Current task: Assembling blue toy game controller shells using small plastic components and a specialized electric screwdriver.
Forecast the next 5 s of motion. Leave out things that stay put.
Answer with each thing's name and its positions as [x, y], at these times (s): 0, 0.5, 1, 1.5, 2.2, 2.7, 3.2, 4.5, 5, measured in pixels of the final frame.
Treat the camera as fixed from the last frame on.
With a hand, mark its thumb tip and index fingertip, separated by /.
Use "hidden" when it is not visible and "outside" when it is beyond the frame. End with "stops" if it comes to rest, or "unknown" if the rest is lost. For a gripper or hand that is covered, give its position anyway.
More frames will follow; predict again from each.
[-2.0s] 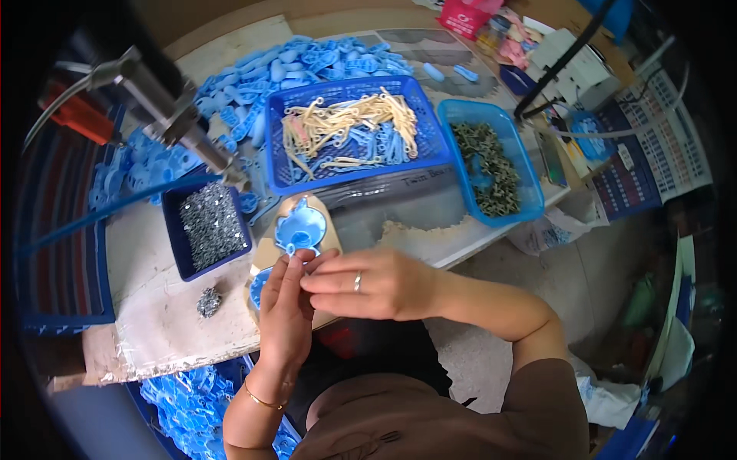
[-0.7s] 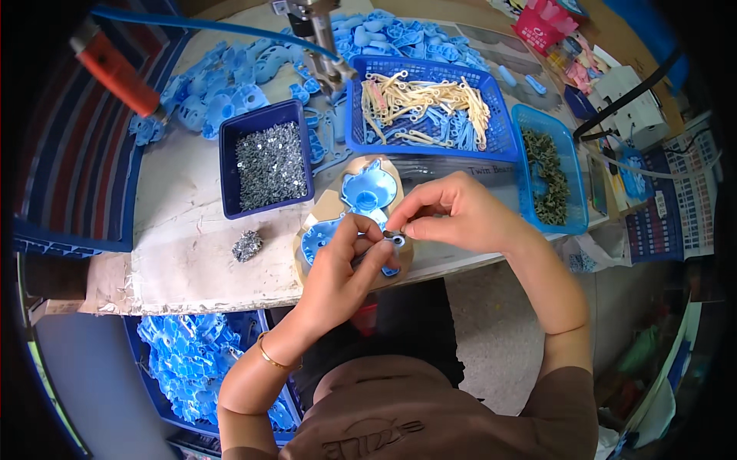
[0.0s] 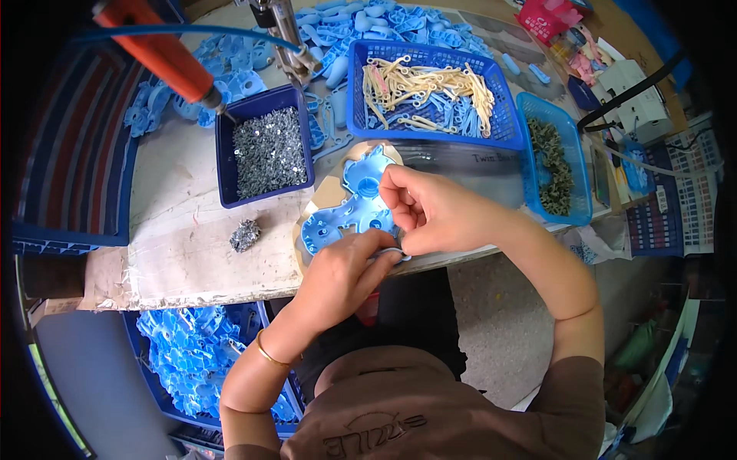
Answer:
orange electric screwdriver: [159, 52] [159, 52] [159, 52] [159, 52] [201, 64] [255, 56] [260, 72] [296, 114] [287, 115]
blue plastic lever with ring: [387, 253] [346, 225] [348, 226] [349, 225] [345, 226] [345, 226] [345, 226] hidden hidden
small metal spring: [402, 245] [375, 224] [374, 225] [374, 223] [364, 229] stops
left hand: [387, 256]/[381, 243] [342, 244]/[325, 207] [337, 240]/[324, 221] [337, 238]/[327, 231] [272, 177]/[260, 176] [276, 166]/[265, 172] [322, 209]/[310, 204] [341, 244]/[314, 207] [345, 230]/[318, 198]
right hand: [405, 246]/[394, 212] [381, 225]/[381, 203] [380, 222]/[381, 201] [378, 217]/[374, 207] [149, 98]/[159, 48] [211, 115]/[211, 61] [214, 166]/[215, 118] [266, 189]/[259, 160] [265, 193]/[258, 162]

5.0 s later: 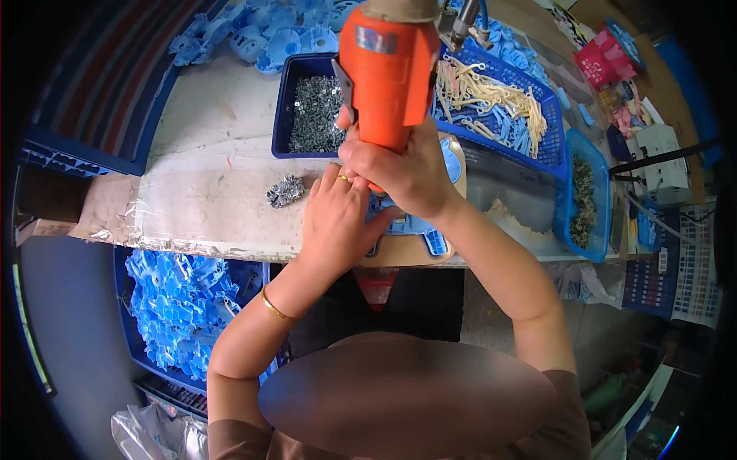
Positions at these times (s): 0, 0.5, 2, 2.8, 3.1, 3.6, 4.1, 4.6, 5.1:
orange electric screwdriver: [387, 80] [124, 95] stops
blue cat-shaped shell: [403, 219] [426, 192] [274, 292] hidden hidden hidden hidden hidden hidden
blue cat-shaped shell: hidden hidden hidden hidden hidden hidden hidden [281, 53] [186, 96]
blue plastic leg piece: hidden hidden hidden [501, 131] [473, 205] [375, 218] [369, 238] stops
blue plastic leg piece: hidden hidden hidden hidden hidden [492, 42] [423, 219] [430, 232] [434, 238]
left hand: [389, 210]/[373, 173] [399, 247]/[409, 217] [224, 337]/[229, 314] [429, 225]/[462, 181] [421, 249]/[453, 227] [364, 274]/[374, 242] [345, 263]/[354, 235] [279, 73]/[284, 57] [174, 103]/[177, 94]

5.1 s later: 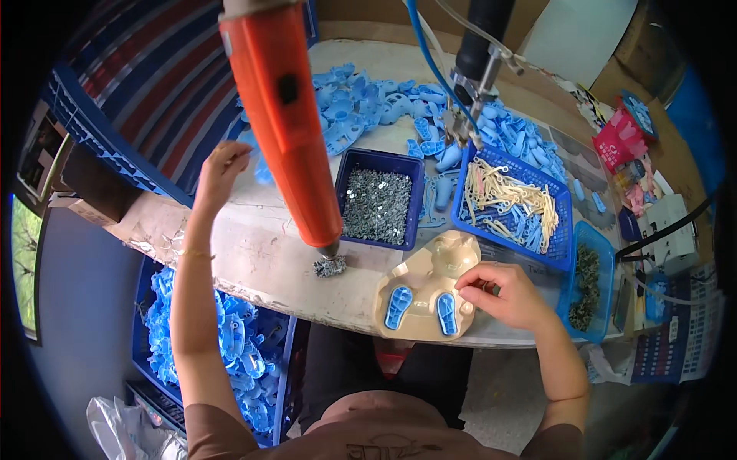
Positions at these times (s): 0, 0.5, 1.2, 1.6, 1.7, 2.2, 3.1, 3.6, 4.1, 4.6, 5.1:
blue cat-shaped shell: [256, 155] [367, 311] [433, 281] stops
blue plastic lever with ring: hidden hidden hidden hidden hidden hidden [496, 228] [452, 296] [447, 305] [456, 301] [447, 306]
small metal spring: hidden hidden hidden hidden hidden hidden hidden hidden [581, 272] [486, 276] [454, 298]
left hand: [244, 158]/[247, 150] [341, 291]/[354, 268] [390, 317]/[396, 263] [381, 321]/[393, 277] [385, 321]/[399, 283] [405, 322]/[419, 298] [430, 304]/[451, 268] [443, 305]/[455, 290] [436, 314]/[448, 300] [447, 310]/[453, 301] [441, 308]/[431, 297]
right hand: [463, 295]/[462, 288] [392, 357]/[363, 346] [430, 318]/[412, 299] [503, 227]/[500, 220] [516, 221]/[514, 218] [481, 216]/[478, 215] [507, 226]/[500, 222] [579, 270]/[580, 267] [585, 270]/[583, 261] [488, 276]/[483, 275] [455, 293]/[452, 295]

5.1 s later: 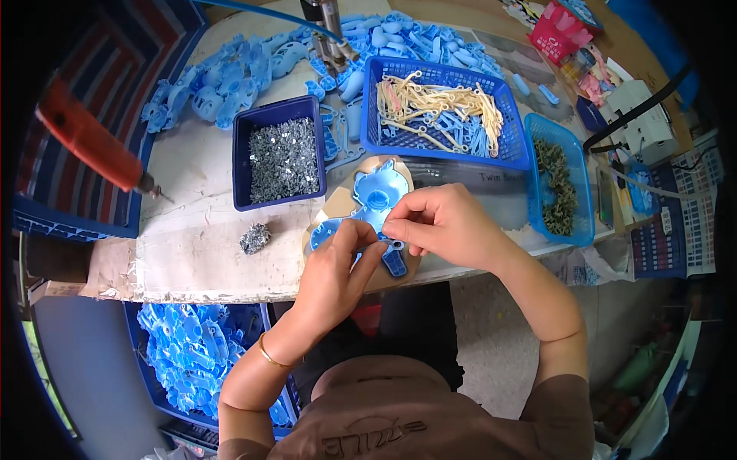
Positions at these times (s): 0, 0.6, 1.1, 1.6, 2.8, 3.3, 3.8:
orange electric screwdriver: [90, 138] [90, 138] [90, 138] [90, 138] [214, 76] [207, 89] [235, 87]
blue plastic lever with ring: [386, 246] [360, 236] stops
left hand: [380, 251]/[365, 241] [362, 259]/[351, 220] [344, 249]/[337, 234] [340, 244]/[334, 240] [301, 163]/[291, 170] [300, 171]/[285, 179] [306, 183]/[298, 183]
right hand: [387, 230]/[387, 233] [389, 229]/[383, 214] [384, 230]/[380, 216] [385, 233]/[386, 222] [242, 69]/[253, 27] [240, 112]/[235, 64] [230, 125]/[233, 94]

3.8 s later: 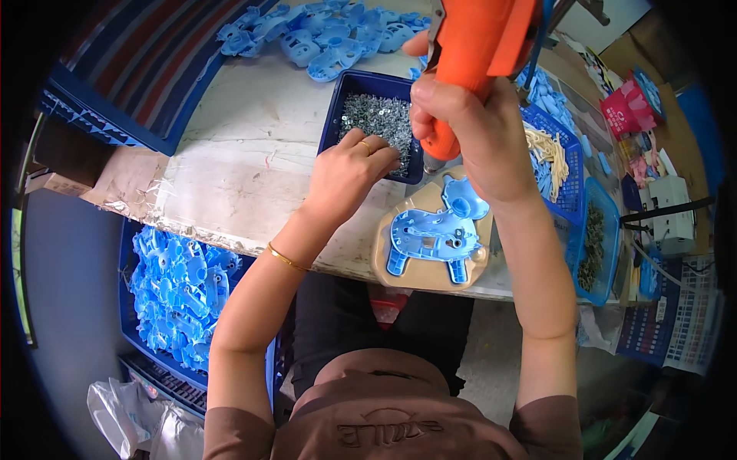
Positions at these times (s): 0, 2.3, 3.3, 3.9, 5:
orange electric screwdriver: [472, 58] [311, 21] stops
black auto-feed screwdriver: [509, 64] [509, 64] [538, 121] outside outside
blue cat-shaped shell: [440, 228] [454, 227] [448, 226] [216, 288] hidden
left hand: [397, 164]/[389, 162] [428, 263]/[435, 233] [434, 263]/[437, 249] [194, 322]/[186, 286] [463, 273]/[489, 248]

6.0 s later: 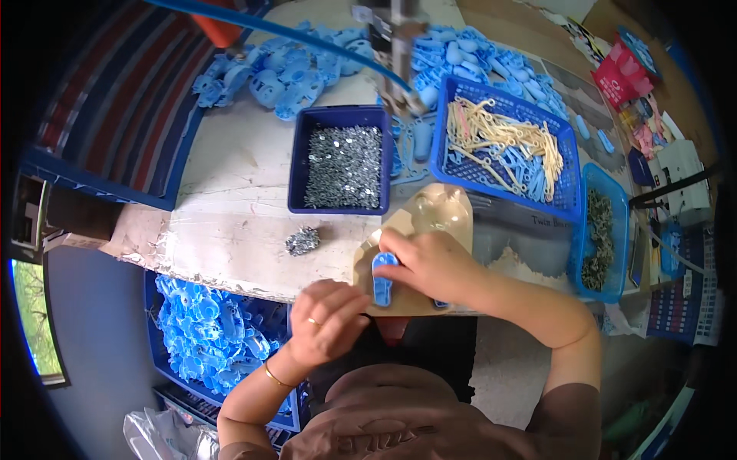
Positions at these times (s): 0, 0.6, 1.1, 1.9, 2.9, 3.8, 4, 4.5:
blue cat-shaped shell: hidden [280, 100] [270, 260] [415, 241] stops
blue plastic lever with ring: hidden hidden hidden hidden [512, 145] [424, 283] [426, 278] [439, 282]
blue plastic leg piece: [383, 279] [375, 281] [371, 295] stops
small metal spring: hidden hidden hidden hidden hidden hidden [570, 213] [454, 274]
left hand: [359, 313]/[361, 296] [284, 132]/[281, 118] [250, 305]/[245, 298] [378, 292]/[377, 243] [398, 281]/[407, 238] [419, 287]/[421, 283] [423, 285]/[424, 278] [437, 288]/[424, 281]
right hand: [379, 273]/[391, 250] [394, 271]/[403, 262] [441, 255]/[446, 249] [422, 290]/[402, 274] [522, 142]/[523, 145] [589, 209]/[590, 209] [571, 216]/[568, 212] [460, 277]/[450, 270]

